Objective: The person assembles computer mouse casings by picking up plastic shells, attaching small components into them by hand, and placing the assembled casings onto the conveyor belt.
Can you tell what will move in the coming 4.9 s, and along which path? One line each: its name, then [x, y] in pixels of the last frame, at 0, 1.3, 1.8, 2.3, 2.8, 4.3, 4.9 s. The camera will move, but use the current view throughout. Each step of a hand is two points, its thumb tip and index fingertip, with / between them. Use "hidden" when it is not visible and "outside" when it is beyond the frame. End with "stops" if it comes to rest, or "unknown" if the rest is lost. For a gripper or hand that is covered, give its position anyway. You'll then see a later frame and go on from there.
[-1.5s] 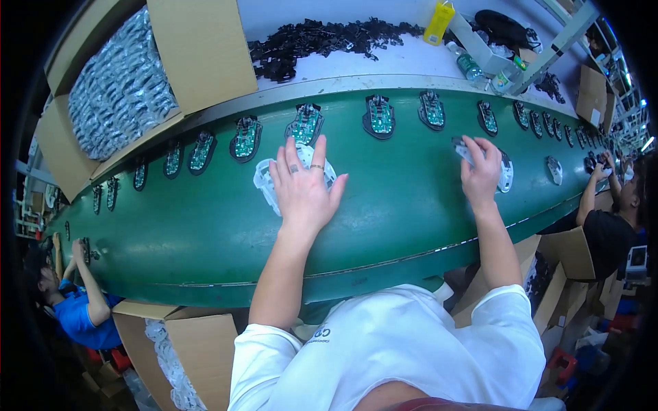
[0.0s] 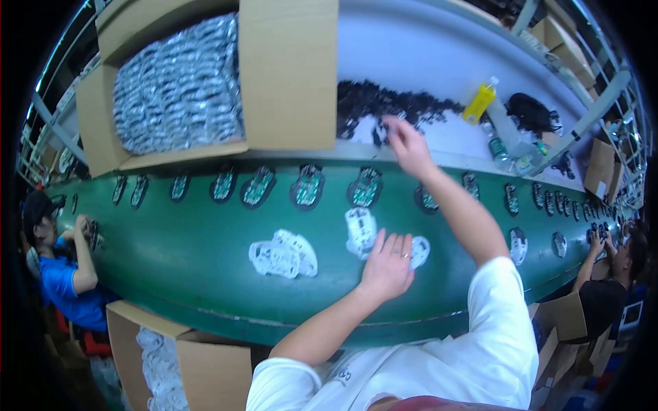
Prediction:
white mouse shell: [411, 252] [402, 245] [382, 232] [392, 244] [398, 257] [391, 270] [390, 263]
black mouse button plate: [381, 132] [433, 237] [422, 241] [418, 245] [416, 245] [399, 272] [394, 259]
left hand: [411, 270]/[410, 233] [407, 266]/[394, 223] [390, 243]/[384, 222] [396, 265]/[396, 243] [399, 278]/[400, 259] [395, 266]/[394, 258] [402, 275]/[389, 240]
right hand: [392, 133]/[386, 121] [434, 250]/[435, 230] [440, 235]/[424, 229] [431, 240]/[414, 243] [420, 256]/[413, 237] [397, 281]/[401, 251] [407, 257]/[398, 262]

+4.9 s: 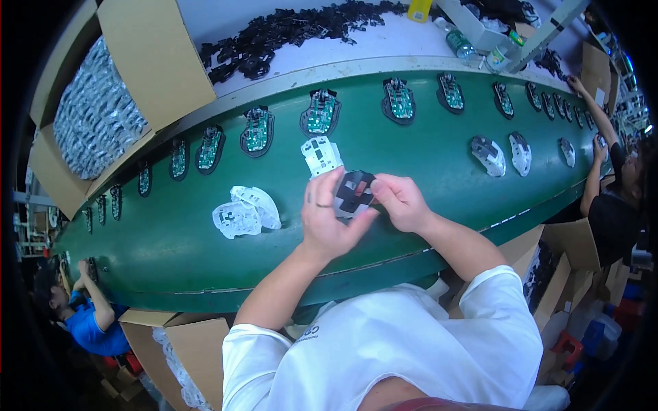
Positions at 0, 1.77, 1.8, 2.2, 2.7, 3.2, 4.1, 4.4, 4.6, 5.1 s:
white mouse shell: [352, 196] [364, 198] [365, 199] [358, 199] [340, 198] [344, 200] [362, 194] [480, 144] [471, 160] [499, 162]
white mouse shell: [236, 220] [236, 220] [236, 220] [236, 220] [236, 220] [236, 220] [236, 220] [236, 220] [236, 220] [257, 195]
black mouse button plate: [355, 191] hidden hidden hidden hidden hidden hidden [472, 134] [465, 154] [493, 154]
small black plastic insert: hidden [360, 183] [361, 184] [353, 188] [340, 195] [341, 197] [354, 186] hidden hidden hidden
left hand: [370, 208]/[342, 170] [337, 170]/[362, 152] [338, 172]/[362, 153] [334, 176]/[356, 152] [303, 170]/[346, 152] [316, 182]/[348, 160] [347, 206]/[335, 158] [366, 219]/[362, 179] [358, 221]/[359, 191] [275, 206]/[267, 178]
right hand: [371, 185]/[362, 192] [374, 182]/[375, 177] [373, 184]/[374, 179] [359, 191]/[362, 187] [362, 192]/[370, 171] [348, 206]/[337, 186] [358, 182]/[349, 176] [472, 149]/[477, 131] [462, 166]/[473, 145] [475, 173]/[473, 171]

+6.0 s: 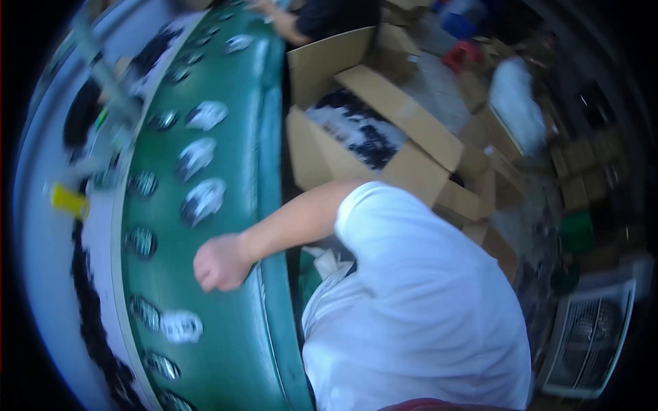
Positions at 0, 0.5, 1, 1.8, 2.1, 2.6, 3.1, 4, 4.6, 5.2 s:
white mouse shell: [201, 392] [192, 381] [191, 363] [192, 355] [196, 356] [200, 352] [209, 324] [231, 338] stops
small black plastic insert: hidden hidden hidden hidden [120, 302] [174, 325] [218, 311] [237, 332] [232, 333] [236, 341]
left hand: outside [199, 354]/[175, 380] [208, 334]/[181, 347] [203, 338]/[184, 346] [209, 343]/[183, 350] [220, 361]/[186, 357] [235, 321]/[188, 327] [212, 333]/[215, 302] [217, 335]/[215, 303] [223, 344]/[210, 318]
right hand: [220, 285]/[217, 283] [121, 257]/[116, 265] [105, 248]/[100, 245] [111, 265]/[105, 263] [128, 318]/[124, 310] [184, 322]/[167, 319] [223, 301]/[214, 298] [242, 316]/[236, 323] [237, 320]/[234, 325] [240, 329]/[236, 330]

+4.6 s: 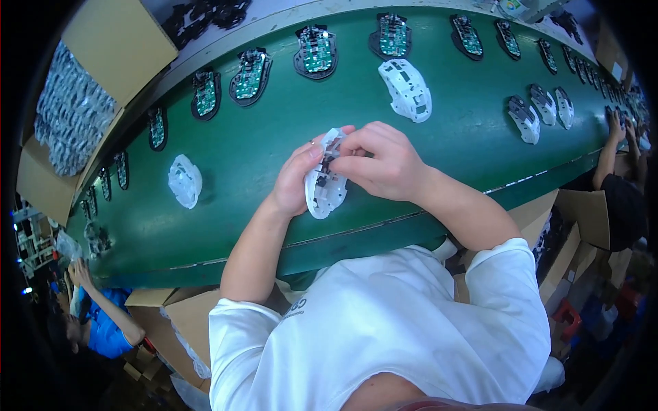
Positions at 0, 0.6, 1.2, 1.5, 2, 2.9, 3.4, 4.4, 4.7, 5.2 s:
white mouse shell: [327, 175] [321, 179] [328, 149] [336, 156] [333, 156] [327, 156] [345, 131] [311, 139] [299, 131] [306, 157]
small black plastic insert: [327, 166] [318, 174] [328, 151] [334, 156] [329, 155] [325, 154] [348, 127] hidden hidden hidden
black mouse button plate: hidden hidden hidden hidden hidden hidden hidden [229, 17] [280, 23] [314, 150]
left hand: [316, 145]/[350, 131] [312, 160]/[328, 128] [301, 145]/[328, 100] [319, 155]/[329, 106] [317, 150]/[324, 109] [299, 139]/[326, 111] [338, 156]/[303, 106] [316, 141]/[320, 112] [293, 130]/[305, 105] [289, 148]/[312, 132]
right hand: [347, 169]/[343, 168] [336, 176]/[336, 173] [361, 148]/[364, 91] [344, 165]/[332, 121] [334, 162]/[326, 129] [334, 164]/[320, 145] [353, 137]/[347, 106] [238, 19]/[231, 17] [289, 4]/outside [320, 131]/[313, 119]

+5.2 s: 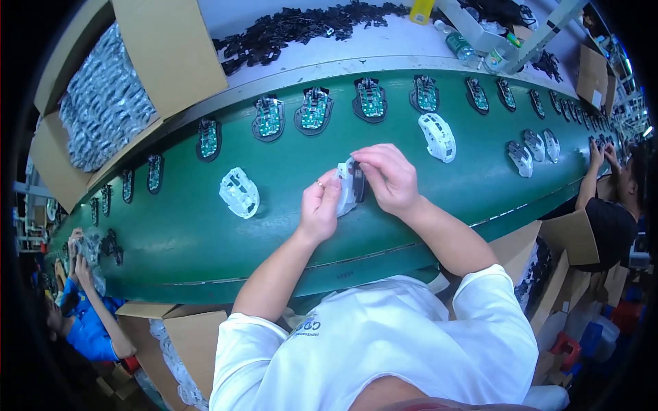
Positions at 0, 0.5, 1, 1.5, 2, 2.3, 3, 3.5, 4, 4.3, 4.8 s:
white mouse shell: [347, 188] [341, 194] [334, 199] [334, 198] [318, 191] [317, 187] [313, 184] [314, 186] [344, 169] [483, 161] [489, 163]
white mouse shell: [240, 192] [240, 192] [240, 192] [240, 192] [240, 192] [240, 192] [240, 192] [240, 192] [240, 192] [240, 192] [222, 198]
black mouse button plate: [358, 182] [353, 183] [344, 185] [344, 183] [319, 184] [319, 179] [313, 176] [314, 180] [346, 154] [481, 148] [488, 151]
left hand: [335, 179]/[351, 169] [333, 182]/[346, 170] [330, 181]/[347, 177] [328, 177]/[347, 180] [298, 168]/[313, 178] [308, 162]/[311, 178] [332, 199]/[300, 154] [330, 203]/[304, 156] [319, 204]/[291, 159] [325, 195]/[320, 171] [229, 201]/[225, 176]
right hand: [363, 167]/[359, 157] [348, 198]/[342, 153] [340, 203]/[332, 173] [336, 207]/[330, 173] [336, 176]/[324, 183] [330, 173]/[319, 181] [333, 166]/[320, 177] [335, 168]/[314, 179] [363, 150]/[348, 147] [489, 139]/[485, 136] [428, 157]/[437, 135]

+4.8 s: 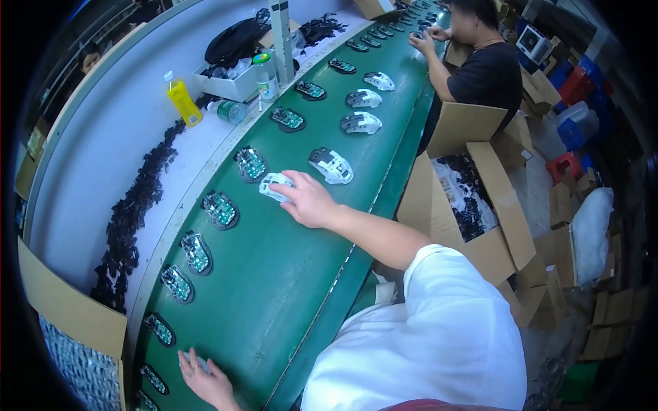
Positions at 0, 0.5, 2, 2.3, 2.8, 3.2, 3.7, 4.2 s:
white mouse shell: [280, 188] [205, 315] [187, 320] [200, 312] [223, 312] [222, 325] [233, 321] [223, 332]
white mouse shell: [203, 365] [180, 389] stops
black mouse button plate: hidden hidden [236, 285] [239, 284] [228, 301] [229, 307] [241, 307] [232, 319]
left hand: [208, 363]/[188, 351] [232, 307]/[206, 294] [191, 316]/[188, 301] [195, 318]/[198, 295] [222, 313]/[214, 297] [226, 316]/[216, 302] [223, 314]/[242, 318] [232, 320]/[214, 317]
right hand: [284, 207]/[273, 187] [247, 322]/[215, 301] [245, 290]/[229, 274] [259, 290]/[229, 280] [246, 315]/[218, 292] [247, 320]/[218, 302] [254, 328]/[233, 302] [244, 330]/[219, 309]

